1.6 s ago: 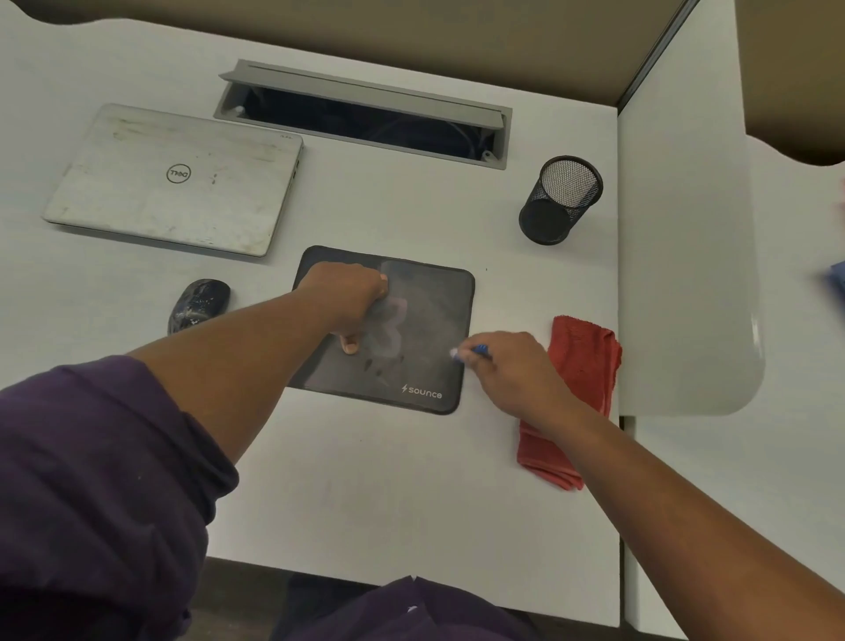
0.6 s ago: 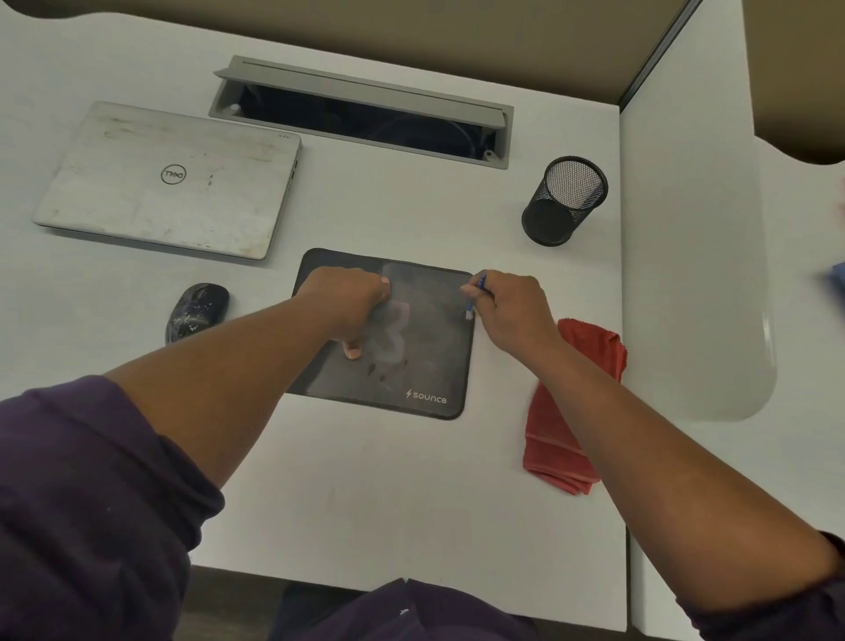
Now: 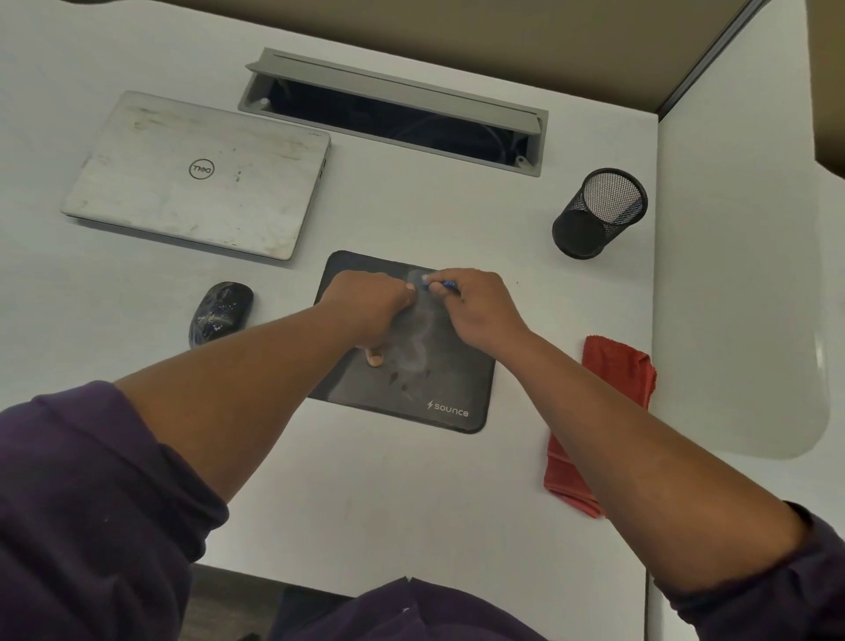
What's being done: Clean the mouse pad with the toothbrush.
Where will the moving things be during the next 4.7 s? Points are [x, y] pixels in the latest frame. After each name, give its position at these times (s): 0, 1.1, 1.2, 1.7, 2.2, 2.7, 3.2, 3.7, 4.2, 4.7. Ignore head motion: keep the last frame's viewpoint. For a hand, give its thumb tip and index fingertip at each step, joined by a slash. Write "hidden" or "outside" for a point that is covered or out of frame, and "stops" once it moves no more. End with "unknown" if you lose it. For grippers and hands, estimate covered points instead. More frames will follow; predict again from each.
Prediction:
small blue toothbrush: [444, 284] [428, 288] [432, 253] [418, 278] [405, 357] [428, 378] [482, 404] [509, 366] [491, 292] [443, 278]
left hand: [374, 367]/[399, 304] [371, 359]/[371, 282] [371, 359]/[368, 288] [374, 361]/[372, 275] [370, 359]/[370, 285] [371, 357]/[371, 301] [369, 356]/[391, 307] [369, 353]/[398, 319] [368, 348]/[394, 326] [370, 344]/[397, 319]
right hand: [434, 285]/[423, 286] [431, 264]/[430, 277] [432, 245]/[431, 257] [417, 268]/[416, 279] [399, 341]/[403, 357] [421, 382]/[436, 400] [482, 400]/[479, 413] [499, 371]/[502, 385] [490, 293]/[477, 292] [453, 281]/[433, 277]

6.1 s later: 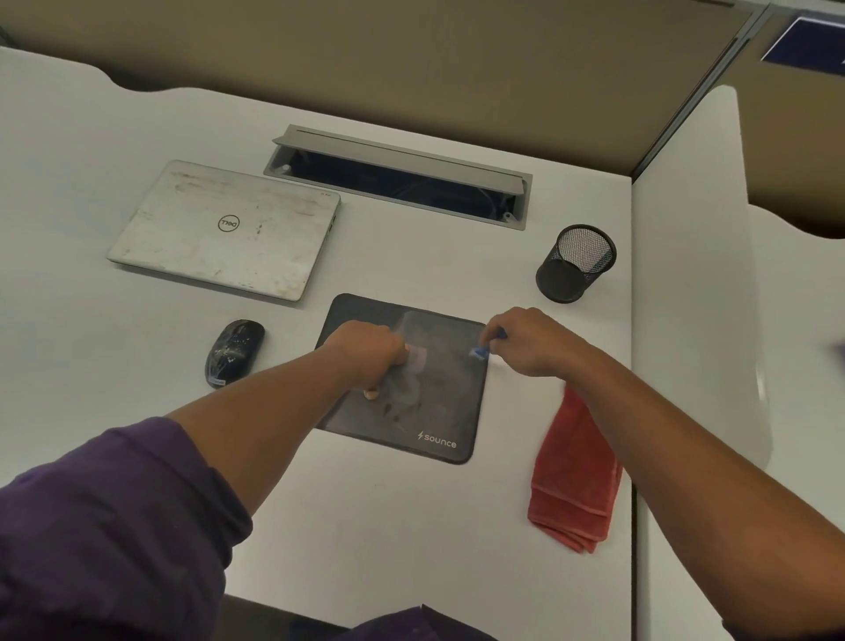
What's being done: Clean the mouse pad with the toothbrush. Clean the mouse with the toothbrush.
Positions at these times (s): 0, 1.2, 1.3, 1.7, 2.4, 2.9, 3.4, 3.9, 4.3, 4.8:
small blue toothbrush: [487, 345] [428, 437] [422, 419] [408, 400] [350, 404] [260, 395] [237, 356] [245, 341] [231, 345] [242, 333]
left hand: [364, 382]/[386, 360] [351, 442]/[383, 413] [346, 458]/[377, 420] [326, 473]/[345, 440] [262, 459]/[276, 416] [202, 424]/[203, 417] [205, 398]/[178, 345] [207, 391]/[187, 351] stops
right hand: [495, 331]/[480, 336] [423, 434]/[415, 435] [421, 423]/[412, 427] [397, 402]/[387, 391] [344, 407]/[357, 432] [257, 397]/[251, 404] [236, 359]/[228, 355] [245, 340]/[229, 341] [240, 346]/[224, 347] [245, 336]/[231, 336]

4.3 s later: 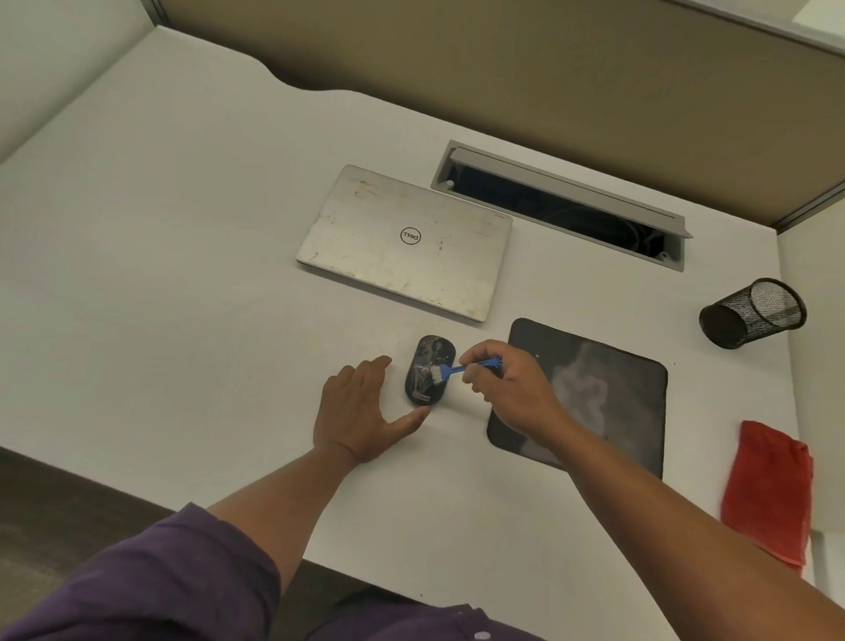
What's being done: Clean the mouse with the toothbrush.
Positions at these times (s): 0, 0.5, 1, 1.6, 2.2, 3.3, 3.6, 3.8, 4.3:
small blue toothbrush: [467, 367] [476, 356] [470, 350] [473, 345] [480, 341] [477, 377] [476, 394] [457, 404] [461, 418]
left hand: [422, 408]/[385, 363] [421, 407]/[384, 362] [418, 406]/[383, 362] [418, 404]/[384, 362] [417, 406]/[382, 364] [417, 404]/[383, 365] [404, 394]/[383, 364] [399, 394]/[383, 364] [396, 396]/[384, 365]
right hand: [473, 368]/[466, 369] [475, 359]/[469, 358] [474, 351]/[468, 349] [482, 341]/[477, 338] [480, 340]/[470, 338] [481, 381]/[464, 373] [485, 400]/[468, 392] [470, 414]/[454, 407] [471, 425]/[453, 419]

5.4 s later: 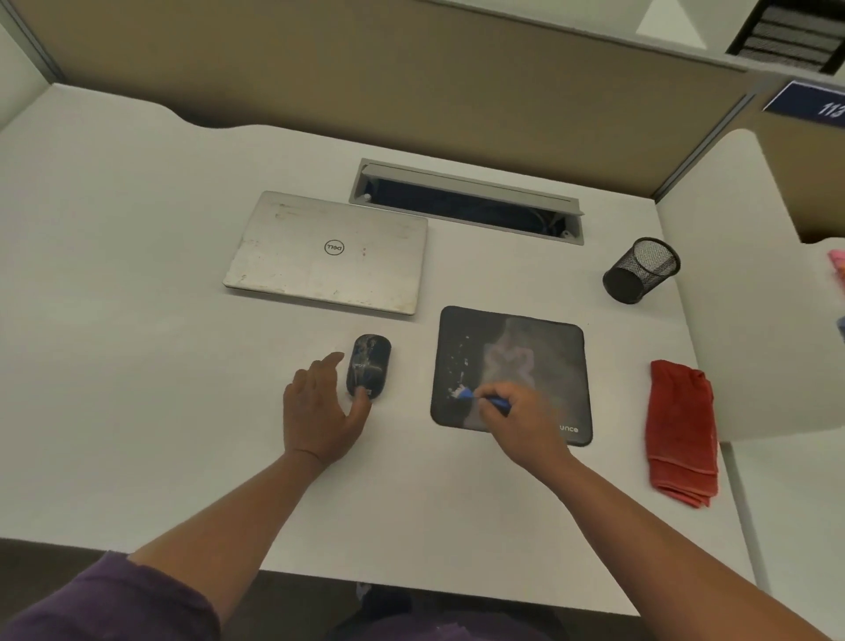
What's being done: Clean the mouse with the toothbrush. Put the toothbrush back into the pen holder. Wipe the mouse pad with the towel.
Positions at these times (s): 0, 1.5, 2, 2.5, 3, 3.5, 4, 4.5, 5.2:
small blue toothbrush: [482, 398] [619, 385] [672, 266] [648, 272] [648, 272] [648, 272] hidden hidden hidden
red folded towel: [681, 431] [681, 431] [681, 431] [681, 431] [680, 431] [677, 445] [665, 421] [621, 445] [547, 417]
left hand: [359, 391]/[340, 363] [541, 394]/[540, 387] [625, 300]/[652, 262] [629, 301]/[645, 266] [646, 409]/[633, 382] [681, 416]/[666, 415] [693, 404]/[698, 390] [618, 403]/[620, 408] [465, 335]/[474, 340]
right hand: [484, 402]/[473, 402] [637, 377]/[640, 378] [698, 256]/[688, 258] [680, 290]/[699, 260] [674, 404]/[698, 374] [692, 431]/[703, 390] [647, 439]/[686, 362] [608, 419]/[607, 368] [527, 393]/[533, 360]

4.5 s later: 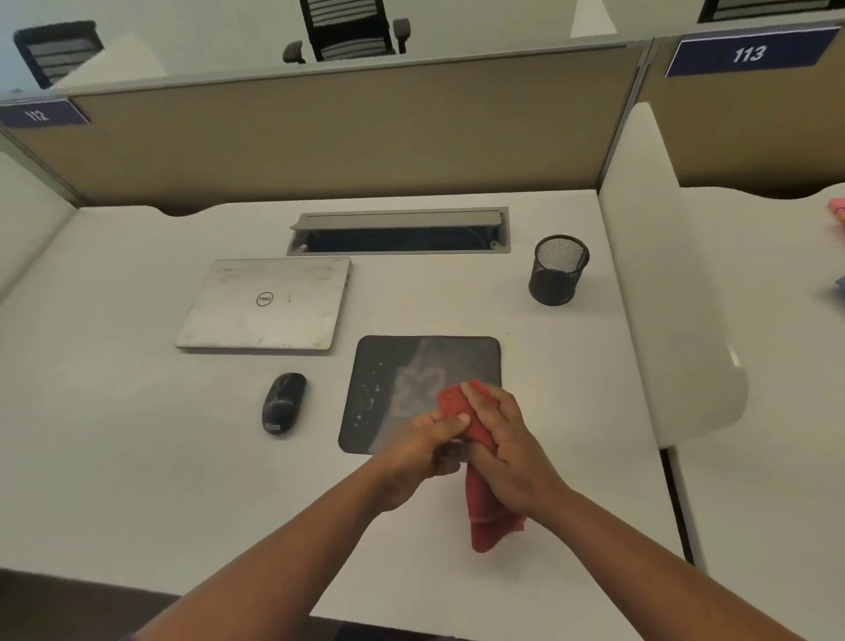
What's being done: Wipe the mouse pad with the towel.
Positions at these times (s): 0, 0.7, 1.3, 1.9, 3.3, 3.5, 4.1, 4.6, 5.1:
red folded towel: [483, 463] [443, 435] [443, 431] [442, 426] [413, 408] [405, 404] [401, 409] [398, 408] [396, 414]
left hand: [466, 419]/[476, 424] [355, 365]/[371, 368] [331, 367]/[352, 358] [325, 366]/[355, 361] [344, 367]/[355, 365] stops
right hand: [460, 437]/[465, 383] [419, 415]/[433, 380] [421, 414]/[439, 375] [421, 396]/[430, 379] [389, 380]/[387, 368] [384, 374]/[382, 362] [369, 380]/[371, 372] stops

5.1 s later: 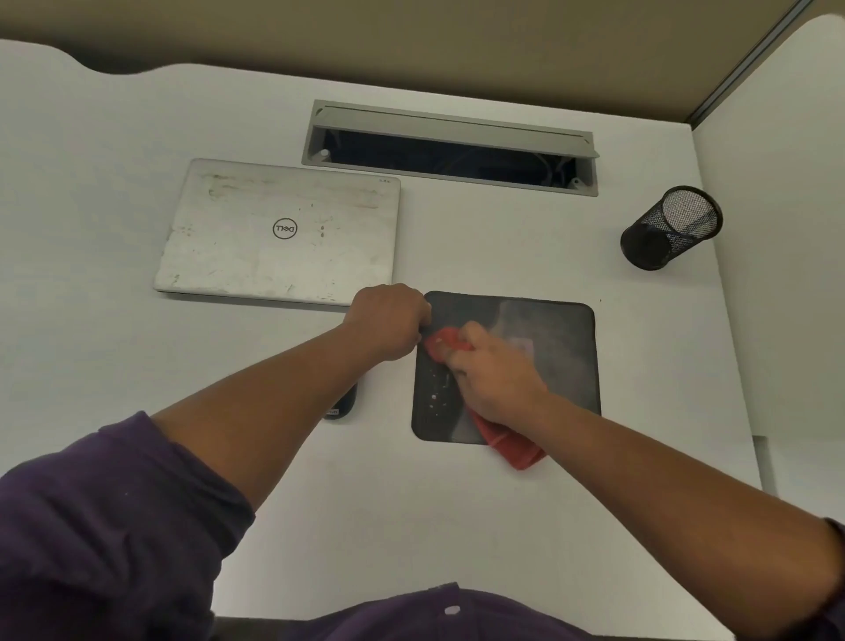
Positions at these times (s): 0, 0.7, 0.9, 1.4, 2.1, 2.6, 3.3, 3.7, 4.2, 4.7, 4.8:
red folded towel: [488, 398] [479, 370] [477, 362] [482, 367] [504, 390] [505, 413] [498, 431] [491, 454] [497, 390] [488, 410] [482, 401]
right hand: [458, 357]/[439, 340] [451, 320]/[442, 300] [452, 314]/[443, 296] [445, 317]/[431, 308] [467, 354]/[462, 352] [467, 372]/[458, 367] [455, 406]/[451, 407] [453, 407]/[446, 408] [462, 353]/[454, 348] [451, 363]/[442, 361] [452, 364]/[445, 354]

